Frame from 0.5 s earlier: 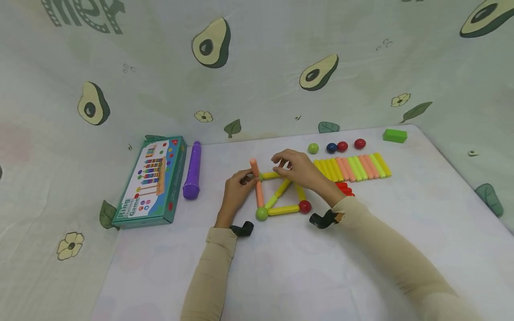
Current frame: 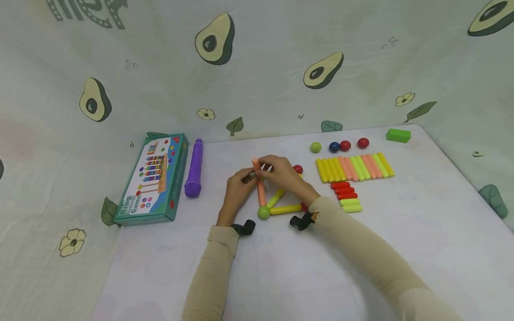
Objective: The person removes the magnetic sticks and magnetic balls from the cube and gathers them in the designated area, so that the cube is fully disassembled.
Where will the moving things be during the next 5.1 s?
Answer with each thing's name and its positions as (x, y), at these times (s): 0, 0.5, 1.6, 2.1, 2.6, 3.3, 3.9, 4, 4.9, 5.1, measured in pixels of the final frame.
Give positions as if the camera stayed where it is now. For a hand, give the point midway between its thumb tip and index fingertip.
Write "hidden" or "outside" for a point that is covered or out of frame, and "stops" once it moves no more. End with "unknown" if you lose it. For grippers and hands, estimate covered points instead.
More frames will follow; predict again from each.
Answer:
long pink magnetic stick: (257, 167) (262, 144) (350, 151) (377, 149) (396, 151) (396, 157) (391, 161) stops
left hand: (260, 172) (262, 173) (261, 174) (261, 174) (261, 173) (261, 174) (260, 172) (260, 172) (258, 188) (256, 188)
right hand: (257, 169) (263, 149) (354, 154) (383, 152) (401, 154) (402, 159) (393, 161) (384, 163) (300, 212) (295, 212)

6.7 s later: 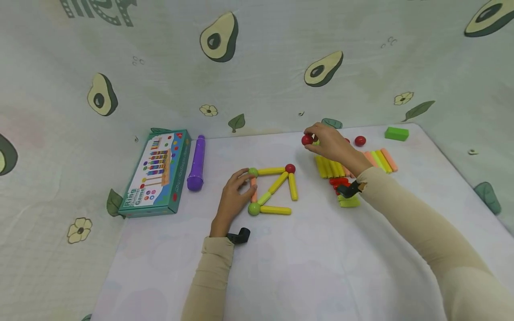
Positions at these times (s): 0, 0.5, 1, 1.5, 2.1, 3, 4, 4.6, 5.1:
long yellow magnetic stick: (275, 210) (275, 210) (275, 210) (275, 209) (276, 221) (322, 167) (315, 164) stops
right hand: (308, 142) (304, 141) (301, 144) (284, 203) (283, 224) (325, 174) (316, 167) (295, 187) (296, 194)

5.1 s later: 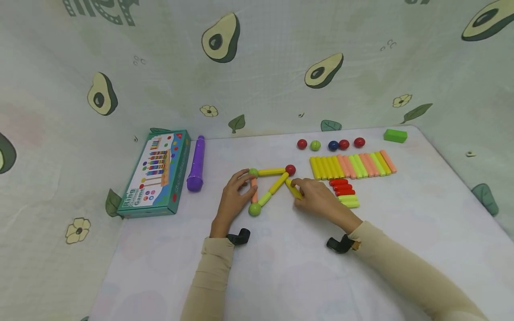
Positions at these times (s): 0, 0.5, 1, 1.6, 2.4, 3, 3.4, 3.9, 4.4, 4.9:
long yellow magnetic stick: (294, 190) (312, 173) (309, 167) stops
green magnetic ball: (255, 210) (255, 210) (255, 210) (255, 210) (255, 210) (259, 216) (271, 214) (291, 202) (324, 173) (349, 158)
right hand: (296, 195) (317, 177) (313, 168) (309, 171) (259, 212) (256, 221) (264, 222) (289, 206) (324, 176) (351, 159)

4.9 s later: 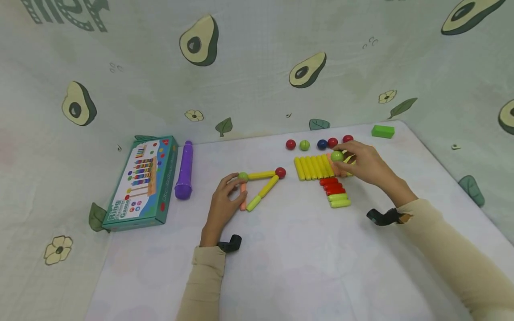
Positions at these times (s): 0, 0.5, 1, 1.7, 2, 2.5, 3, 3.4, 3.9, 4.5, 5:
green magnetic ball: (337, 157) (358, 141) (363, 135) (359, 138) stops
short lime magnetic stick: (254, 203) (254, 203) (254, 203) (254, 203) (254, 203) (254, 203) (252, 204) (255, 208) (280, 204) (317, 205) (340, 207)
right hand: (339, 158) (360, 142) (366, 136) (365, 134) (351, 138) (284, 192) (258, 206) (258, 210) (283, 210) (323, 211) (345, 214)

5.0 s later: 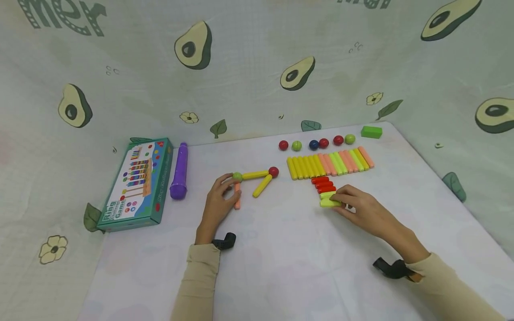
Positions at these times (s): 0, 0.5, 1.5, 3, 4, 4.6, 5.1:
long yellow magnetic stick: (263, 185) (263, 185) (263, 185) (258, 203) (284, 166) hidden hidden
right hand: (336, 210) (341, 211) (313, 208) (271, 201) (285, 170) (275, 164) (266, 172)

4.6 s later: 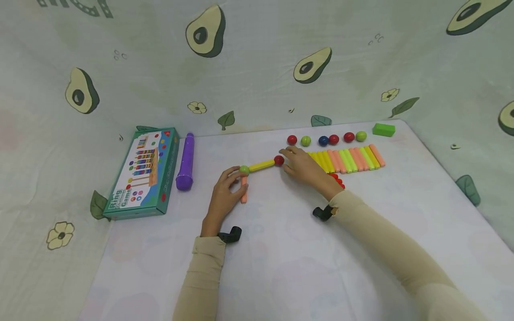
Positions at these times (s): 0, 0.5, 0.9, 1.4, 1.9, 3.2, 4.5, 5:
red magnetic ball: (279, 160) (279, 166) (283, 162) (284, 134) (280, 140) (276, 141) stops
long yellow magnetic stick: (262, 166) (262, 166) (262, 166) (262, 166) (262, 166) (277, 168) (288, 163) (288, 163)
left hand: (247, 181) (247, 181) (246, 181) (246, 181) (246, 181) (244, 179) (239, 171) (241, 176)
right hand: (284, 160) (275, 168) (280, 163) (284, 135) (281, 137) (278, 170) (281, 179) (264, 193)

